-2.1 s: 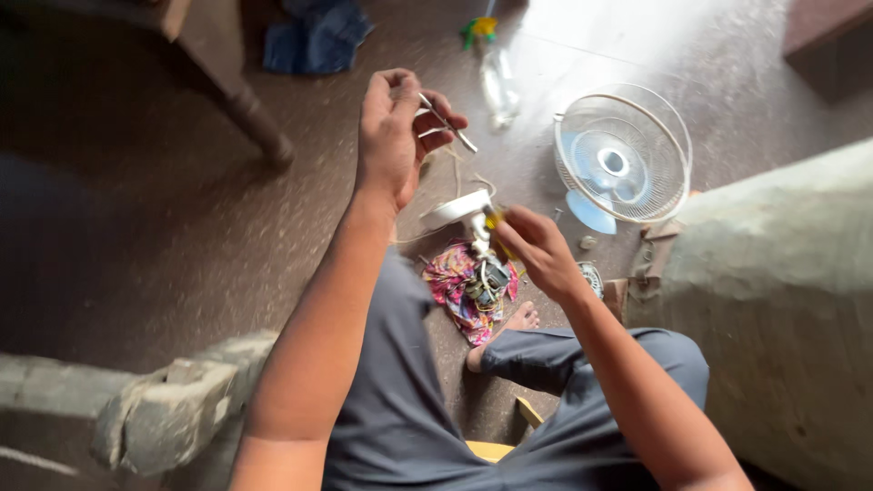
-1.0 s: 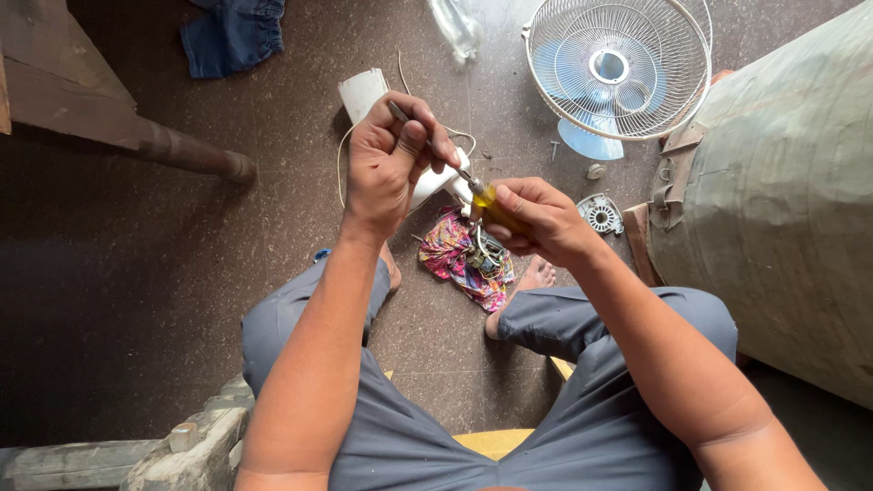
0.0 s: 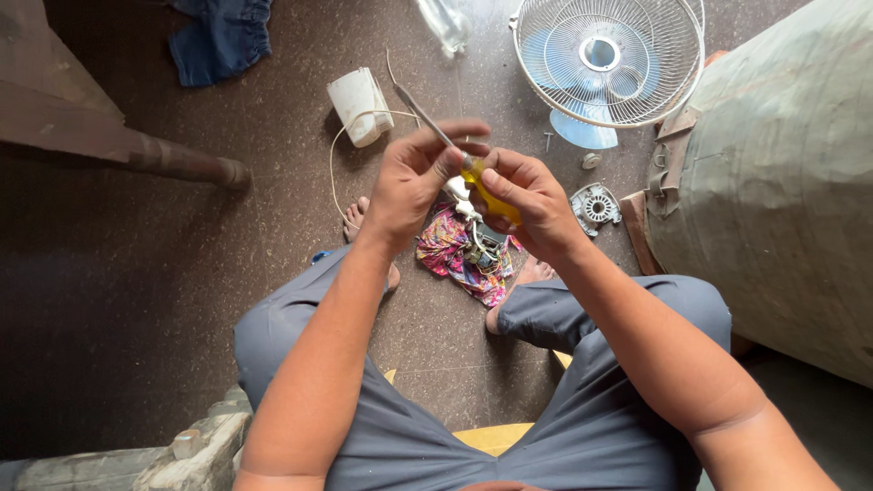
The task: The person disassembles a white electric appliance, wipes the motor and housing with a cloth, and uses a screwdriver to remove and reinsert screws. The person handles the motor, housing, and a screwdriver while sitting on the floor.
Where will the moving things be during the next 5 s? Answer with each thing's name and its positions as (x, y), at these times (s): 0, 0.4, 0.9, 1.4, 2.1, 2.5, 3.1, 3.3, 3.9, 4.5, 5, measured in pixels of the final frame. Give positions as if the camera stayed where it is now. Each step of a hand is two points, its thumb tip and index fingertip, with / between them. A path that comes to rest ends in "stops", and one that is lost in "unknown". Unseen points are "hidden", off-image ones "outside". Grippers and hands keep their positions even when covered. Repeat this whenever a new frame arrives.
yellow-handled screwdriver: (471, 166) (473, 162) (476, 157) (506, 141) (491, 195) (490, 200) (489, 205) (488, 205) (486, 206) (474, 204) (478, 200)
white fan base with attached motor: (458, 195) (458, 195) (458, 195) (443, 172) (442, 197) (446, 205) (449, 215) stops
left hand: (458, 155)/(477, 134) (448, 152)/(458, 129) (463, 144)/(466, 135) (454, 176)/(442, 175) (471, 210)/(452, 204) (475, 216)/(456, 212) (481, 222)/(456, 229) (481, 221)/(458, 228) (481, 222)/(460, 228) (486, 226)/(456, 229) (487, 227)/(460, 228)
right hand: (491, 172)/(480, 181) (475, 179)/(487, 179) (472, 171)/(493, 169) (503, 147)/(512, 150) (490, 191)/(503, 196) (496, 203)/(495, 203) (495, 206)/(496, 203) (493, 206)/(495, 202) (494, 207)/(494, 205) (483, 205)/(489, 209) (486, 198)/(494, 200)

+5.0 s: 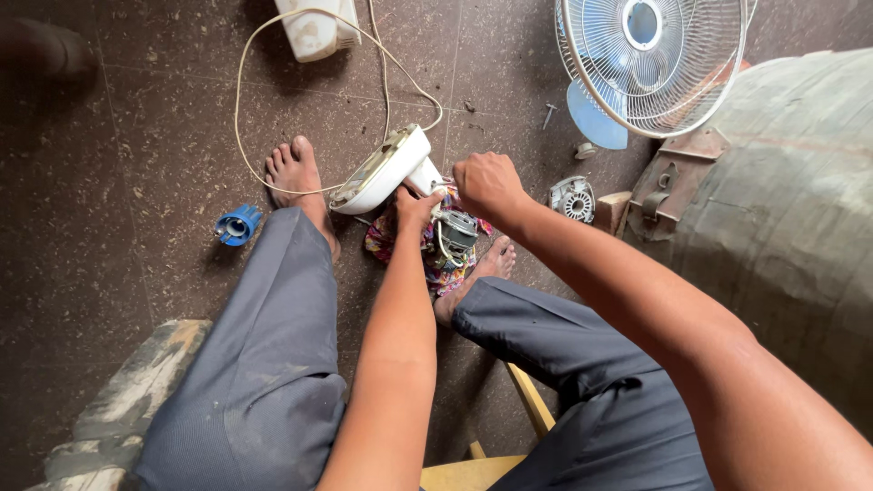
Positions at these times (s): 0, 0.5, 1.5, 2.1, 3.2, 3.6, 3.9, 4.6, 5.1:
left hand: (443, 195)/(408, 184) (444, 194)/(413, 183) (413, 177)/(416, 171) stops
right hand: (462, 182)/(471, 186) (468, 170)/(479, 189) (453, 172)/(464, 180) (456, 178)/(480, 194) (459, 173)/(474, 184) (456, 174)/(474, 188) (466, 176)/(483, 197) (446, 183)/(445, 181) (457, 179)/(476, 192)

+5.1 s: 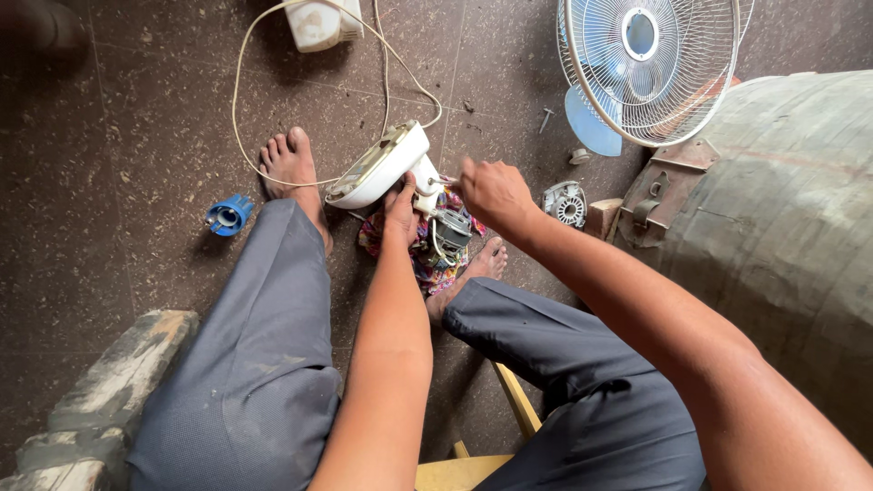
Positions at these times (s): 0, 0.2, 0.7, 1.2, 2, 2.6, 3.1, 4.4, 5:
yellow-handled screwdriver: (453, 181) (446, 181) (445, 182) (445, 180) (448, 184) (445, 184) (445, 186) (461, 188) (522, 212)
white fan base with attached motor: (402, 168) (403, 169) (404, 170) (402, 168) (401, 170) (402, 170) (401, 169) (398, 166) (425, 155)
left hand: (410, 174)/(411, 168) (410, 174)/(412, 169) (410, 174)/(412, 170) (409, 174)/(410, 171) (409, 175)/(409, 169) (409, 175)/(410, 169) (408, 174)/(408, 168) (425, 158)/(411, 164) (452, 176)/(445, 155)
right hand: (456, 179)/(474, 193) (458, 175)/(448, 169) (459, 172)/(436, 165) (447, 182)/(462, 181) (453, 181)/(474, 193) (446, 175)/(449, 169) (451, 187)/(457, 180) (468, 183)/(474, 189) (519, 222)/(531, 209)

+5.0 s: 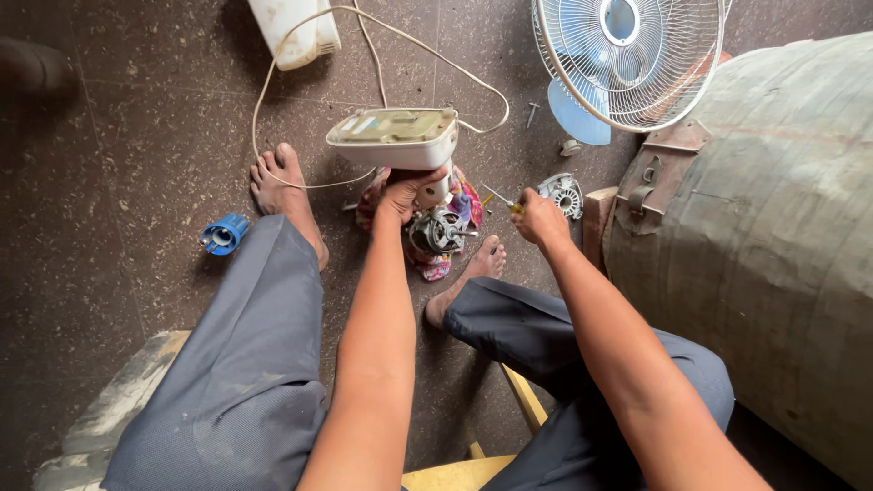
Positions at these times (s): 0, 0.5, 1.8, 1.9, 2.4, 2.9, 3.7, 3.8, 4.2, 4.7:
yellow-handled screwdriver: (513, 206) (511, 246) (511, 246) (511, 246) (511, 246) (491, 184) outside outside outside outside
white fan base with attached motor: (412, 157) (444, 132) outside outside outside (122, 335) (152, 285) (158, 287) (161, 277) (172, 272)
left hand: (439, 176)/(432, 155) (403, 135)/(463, 138) outside/(667, 482) outside outside/(455, 332) (263, 259)/(287, 164) (346, 267)/(321, 181) (349, 267)/(326, 185) (383, 250)/(340, 181) (387, 250)/(342, 188)
right hand: (511, 216)/(523, 202) (459, 193)/(469, 146) outside outside (506, 175)/(543, 150) (486, 179)/(498, 173) (629, 382)/(608, 356) (616, 357)/(597, 333) (599, 379)/(588, 344) (601, 402)/(596, 361)

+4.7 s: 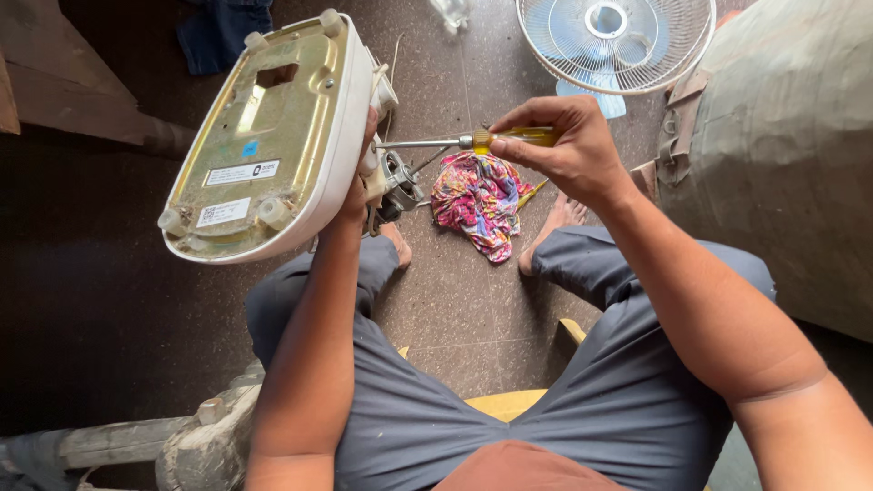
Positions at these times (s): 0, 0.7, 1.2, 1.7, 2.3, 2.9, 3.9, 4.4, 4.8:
yellow-handled screwdriver: hidden (547, 130) (527, 136) (507, 151) (522, 144) (513, 154) (507, 151) (500, 146) (493, 146)

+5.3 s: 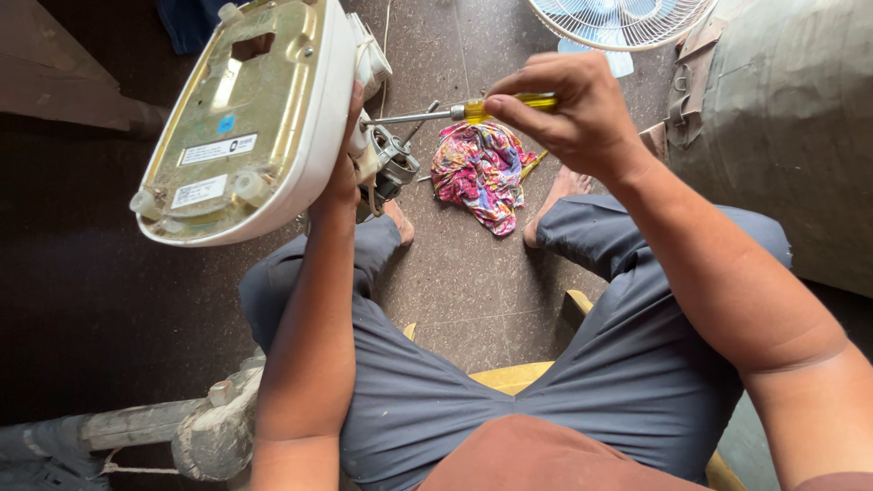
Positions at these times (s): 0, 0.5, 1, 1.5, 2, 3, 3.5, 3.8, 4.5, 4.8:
yellow-handled screwdriver: (475, 110) (477, 106) (479, 109) (476, 111) (471, 130) (454, 194) stops
white fan base with attached motor: (261, 124) (260, 122) (266, 123) (281, 119) (313, 114) (334, 92) (371, 78) (378, 65) (374, 63) (366, 69)
left hand: (363, 100)/(334, 74) (362, 101)/(333, 74) (366, 102)/(341, 78) (361, 101)/(344, 86) (381, 92)/(364, 77) (374, 85)/(388, 65) (392, 78)/(439, 74) (380, 69)/(430, 71) (353, 79)/(432, 58) (351, 81)/(431, 44)
right hand: (482, 105)/(484, 96) (480, 117)/(490, 93) (487, 112)/(493, 94) (484, 106)/(491, 97) (482, 134)/(479, 111) (482, 197)/(439, 140) (464, 234)/(457, 156) (459, 219)/(453, 147) (476, 228)/(464, 130) (478, 261)/(447, 95)

